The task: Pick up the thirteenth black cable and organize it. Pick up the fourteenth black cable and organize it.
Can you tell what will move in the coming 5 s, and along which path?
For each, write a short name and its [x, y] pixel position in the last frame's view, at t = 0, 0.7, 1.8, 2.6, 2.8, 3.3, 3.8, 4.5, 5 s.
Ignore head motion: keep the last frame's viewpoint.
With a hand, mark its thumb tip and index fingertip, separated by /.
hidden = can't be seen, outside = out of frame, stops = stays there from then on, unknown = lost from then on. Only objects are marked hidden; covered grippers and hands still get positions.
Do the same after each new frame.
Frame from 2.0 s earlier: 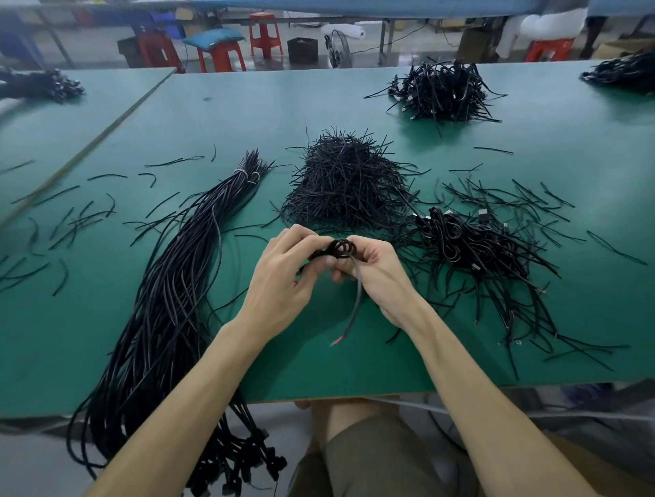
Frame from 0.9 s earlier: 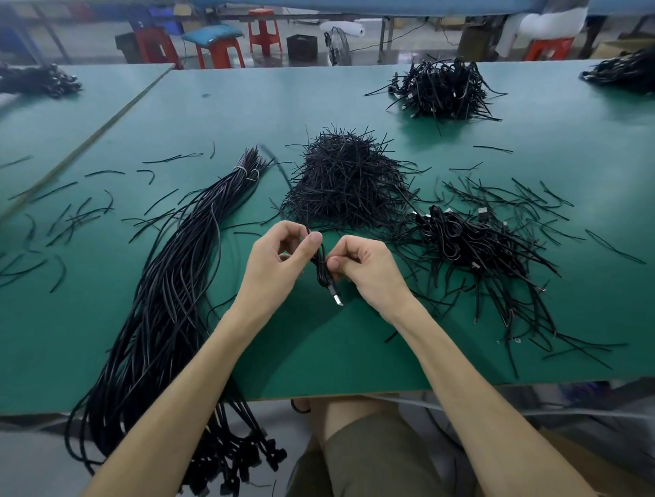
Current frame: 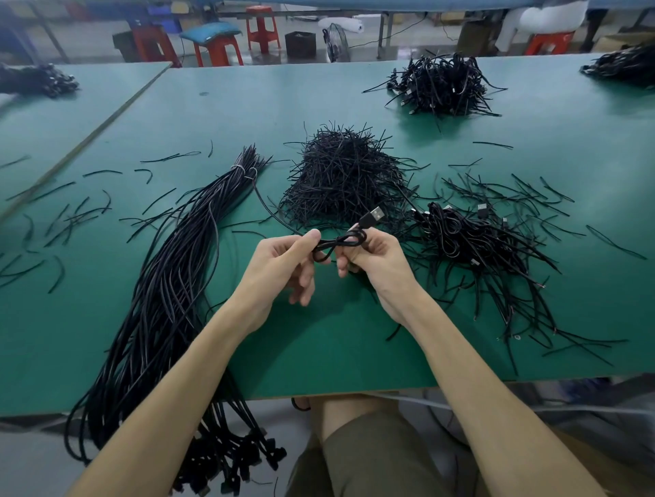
black USB cable: [339, 243] [328, 254] [326, 234] [388, 203] [452, 201] [443, 216] hidden hidden hidden
black USB cable: hidden hidden hidden hidden hidden [225, 229] [279, 257] [241, 243] [234, 258]
tied bundle of long black cables: [169, 298] [169, 298] [169, 298] [169, 298] [169, 298] [160, 317] [164, 329] [178, 308] [169, 303]
left hand: [316, 230]/[320, 264] [336, 254]/[314, 269] [320, 247]/[321, 235] [264, 243]/[269, 242] [216, 252]/[195, 240] [231, 241]/[225, 265] [287, 266]/[282, 287] [245, 217]/[236, 205] [195, 209]/[182, 206]
right hand: [340, 242]/[339, 250] [329, 262]/[331, 270] [330, 242]/[327, 249] [382, 199]/[387, 202] [455, 198]/[463, 198] [442, 234]/[453, 199] [302, 285]/[276, 264] [245, 254]/[242, 263] [244, 264]/[239, 271]

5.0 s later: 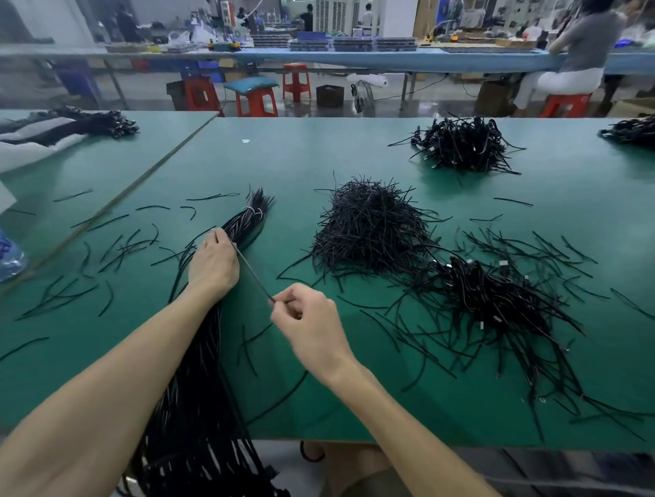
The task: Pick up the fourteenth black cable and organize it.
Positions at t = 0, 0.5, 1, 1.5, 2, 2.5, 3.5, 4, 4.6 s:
black USB cable: [268, 297] [354, 327] [342, 342] [295, 300] [365, 275] [334, 282] [360, 283] [326, 318] [351, 301]
left hand: [232, 246]/[220, 243] [243, 248]/[236, 236] [319, 371]/[304, 392] [347, 273]/[342, 296] [307, 264]/[316, 281] [240, 221]/[252, 227] [341, 288]/[359, 294] [321, 257]/[325, 302] [344, 303]/[356, 321]
right hand: [277, 304]/[271, 309] [379, 260]/[372, 259] [389, 274]/[382, 273] [356, 286]/[357, 258] [413, 292]/[397, 306] [390, 313]/[393, 347] [389, 277]/[385, 317] [350, 324]/[386, 348] [359, 280]/[367, 325]

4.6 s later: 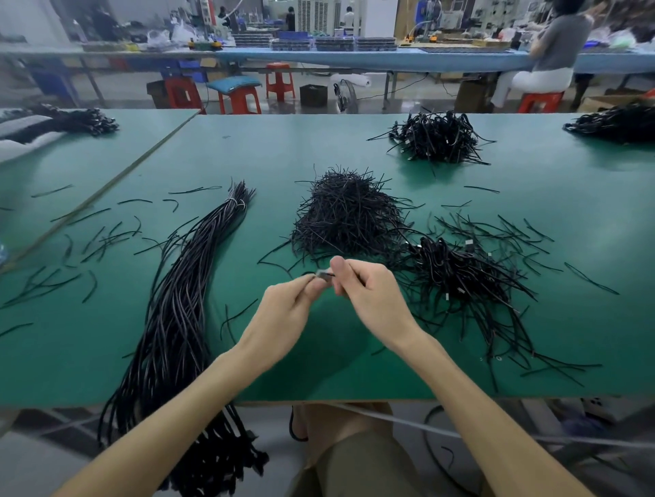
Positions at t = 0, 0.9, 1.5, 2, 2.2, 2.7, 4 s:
black USB cable: [325, 276] [320, 275] [308, 274] [307, 284] [316, 283] [323, 289] [304, 258]
left hand: [319, 278]/[331, 295] [321, 275]/[315, 292] [280, 242]/[286, 251] [292, 248]/[310, 259] [303, 257]/[324, 263] [313, 282]/[311, 290] [305, 250]/[299, 278]
right hand: [332, 255]/[340, 296] [330, 243]/[359, 282] [301, 288]/[326, 311] [289, 292]/[308, 276] [304, 291]/[312, 281] [318, 302]/[323, 285] [341, 257]/[339, 228]

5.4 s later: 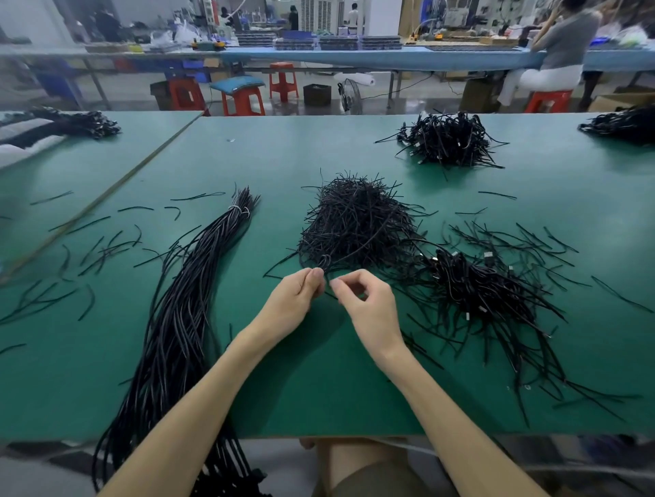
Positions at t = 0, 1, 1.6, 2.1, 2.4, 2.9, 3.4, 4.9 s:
black USB cable: [323, 264] [334, 284] [324, 282] [323, 282] [326, 278] [333, 286] [323, 288] [320, 285]
left hand: [319, 267]/[317, 295] [325, 283]/[310, 302] [317, 274]/[312, 305] [314, 271]/[307, 303] [317, 268]/[313, 301] [328, 282]/[336, 285] [331, 303]/[339, 273] [332, 286]/[327, 294]
right hand: [333, 283]/[333, 291] [313, 291]/[316, 266] [322, 295]/[325, 289] [325, 292]/[321, 297] [328, 288]/[321, 298] [345, 279]/[342, 299] [335, 293]/[330, 308] [330, 286]/[325, 303]

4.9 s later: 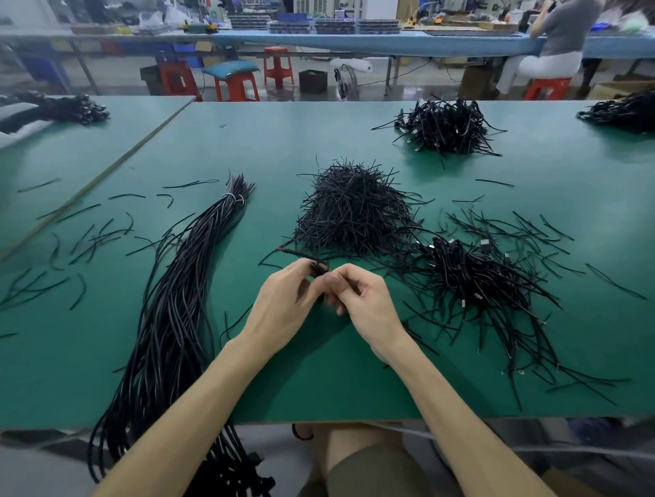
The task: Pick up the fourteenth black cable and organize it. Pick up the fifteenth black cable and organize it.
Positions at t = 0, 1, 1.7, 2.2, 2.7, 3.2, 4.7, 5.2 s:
black USB cable: [318, 272] [331, 276] [350, 258] [339, 268] [331, 268] [328, 264] hidden hidden
black USB cable: hidden hidden hidden hidden hidden hidden [275, 329] [329, 314]
tied bundle of long black cables: [173, 307] [173, 307] [173, 307] [173, 307] [173, 307] [173, 307] [184, 338] [183, 323]
left hand: [331, 272]/[325, 281] [322, 266]/[322, 262] [328, 274]/[330, 260] [339, 288]/[336, 241] [335, 275]/[335, 262] [314, 270]/[318, 267] [308, 277]/[308, 286] [280, 275]/[273, 245]
right hand: [328, 272]/[324, 289] [335, 272]/[329, 287] [350, 264]/[344, 277] [344, 269]/[336, 281] [341, 271]/[338, 287] [330, 270]/[354, 244] [339, 314]/[325, 262] [314, 284]/[302, 282]

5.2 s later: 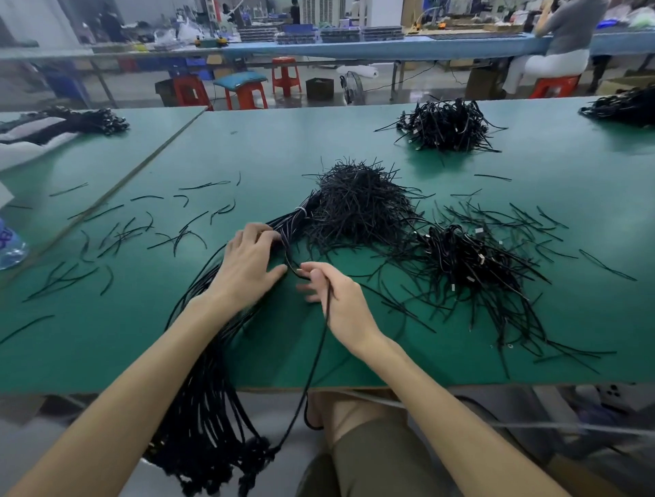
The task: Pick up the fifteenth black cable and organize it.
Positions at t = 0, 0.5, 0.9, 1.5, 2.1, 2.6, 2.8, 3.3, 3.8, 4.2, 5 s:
black USB cable: [329, 297] [347, 285] [356, 279] [348, 277] [355, 273] [360, 271] [362, 272] [378, 279] [343, 239] [345, 245] [351, 248]
tied bundle of long black cables: [198, 300] [205, 298] [200, 296] [201, 298] [203, 297] [187, 300] stops
left hand: [284, 265]/[278, 237] [286, 263]/[275, 223] [287, 260]/[275, 223] [285, 255]/[272, 224] [274, 260]/[264, 222] [223, 254]/[210, 227] [256, 243]/[248, 230] [382, 347]/[362, 369] [237, 177]/[247, 177] [237, 215]/[253, 210] [258, 245]/[245, 203]
right hand: [314, 269]/[304, 269] [328, 263]/[311, 273] [334, 264]/[316, 284] [329, 265]/[325, 302] [337, 258]/[336, 300] [341, 256]/[334, 294] [345, 254]/[329, 286] [357, 256]/[335, 274] [366, 262]/[352, 273] [356, 258]/[360, 284] [353, 258]/[354, 282]

